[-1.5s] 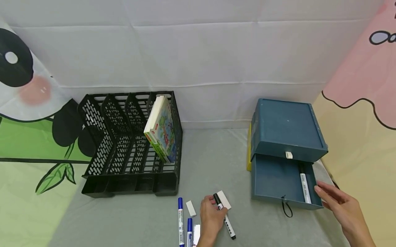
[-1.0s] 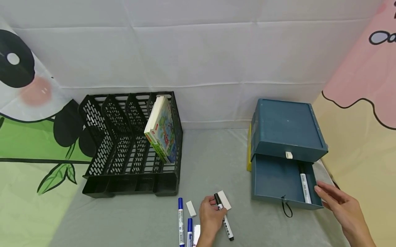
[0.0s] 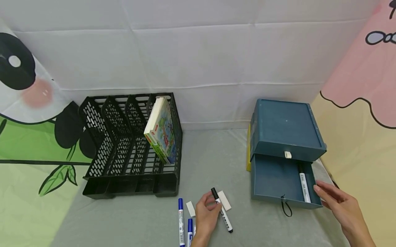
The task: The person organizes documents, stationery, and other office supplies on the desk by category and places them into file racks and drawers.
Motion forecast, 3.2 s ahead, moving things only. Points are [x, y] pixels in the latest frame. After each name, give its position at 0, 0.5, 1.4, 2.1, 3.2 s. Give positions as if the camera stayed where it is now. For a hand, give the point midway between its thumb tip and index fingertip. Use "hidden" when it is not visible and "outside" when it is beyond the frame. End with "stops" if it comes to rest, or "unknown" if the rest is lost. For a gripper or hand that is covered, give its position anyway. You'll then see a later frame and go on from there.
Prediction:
black-capped white marker: [222, 211] [230, 201] [250, 186] [267, 187] [288, 179]
left hand: [212, 196] [219, 188] [242, 171] [259, 172] [277, 165]

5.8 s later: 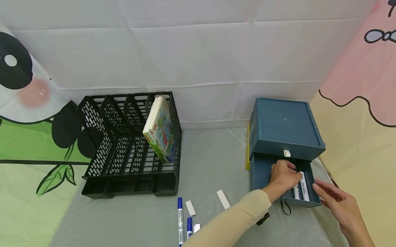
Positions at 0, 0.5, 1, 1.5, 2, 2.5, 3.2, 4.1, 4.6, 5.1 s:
left hand: [291, 171] [286, 173] [272, 176] [252, 180] [236, 186] [215, 190] [184, 200] [174, 212] [174, 213] [180, 207]

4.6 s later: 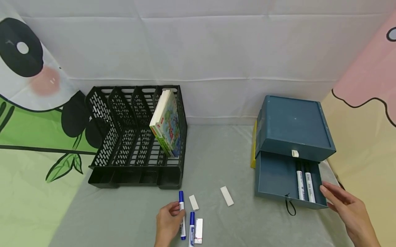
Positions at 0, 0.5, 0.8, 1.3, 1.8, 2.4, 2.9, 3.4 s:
blue-capped white marker: [183, 215] [189, 210] [198, 207] [212, 201] [229, 197] [245, 191] [263, 190] [276, 183]
left hand: [177, 206] [183, 200] [191, 196] [205, 191] [222, 183] [240, 178] [258, 178] [270, 173]

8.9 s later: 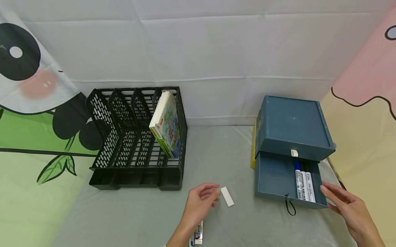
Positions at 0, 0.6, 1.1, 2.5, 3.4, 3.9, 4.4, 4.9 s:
blue-capped white marker: [192, 239] [192, 239] [192, 239] [191, 228] [195, 219] [205, 211] [212, 207] [217, 201]
left hand: [215, 187] [191, 199] [185, 212] [186, 221] [186, 204] [194, 197] [202, 190] [214, 187]

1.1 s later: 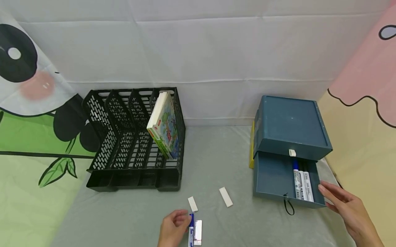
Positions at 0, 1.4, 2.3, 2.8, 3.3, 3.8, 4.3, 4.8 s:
blue-capped white marker: [191, 236] [189, 231] [192, 222] [202, 214] [209, 209] [214, 203] [216, 201] [234, 199]
left hand: [184, 213] [184, 222] [185, 205] [193, 198] [201, 191] [212, 188] [219, 184] [232, 180]

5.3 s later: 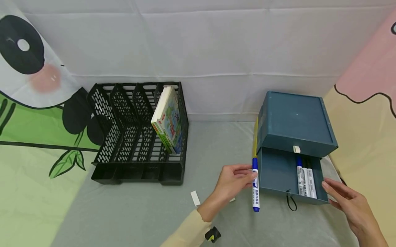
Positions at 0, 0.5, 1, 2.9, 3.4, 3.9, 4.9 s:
blue-capped white marker: [256, 185] [271, 181] [283, 177] hidden hidden [296, 183] [296, 183]
left hand: [249, 170] [264, 167] [275, 165] unknown

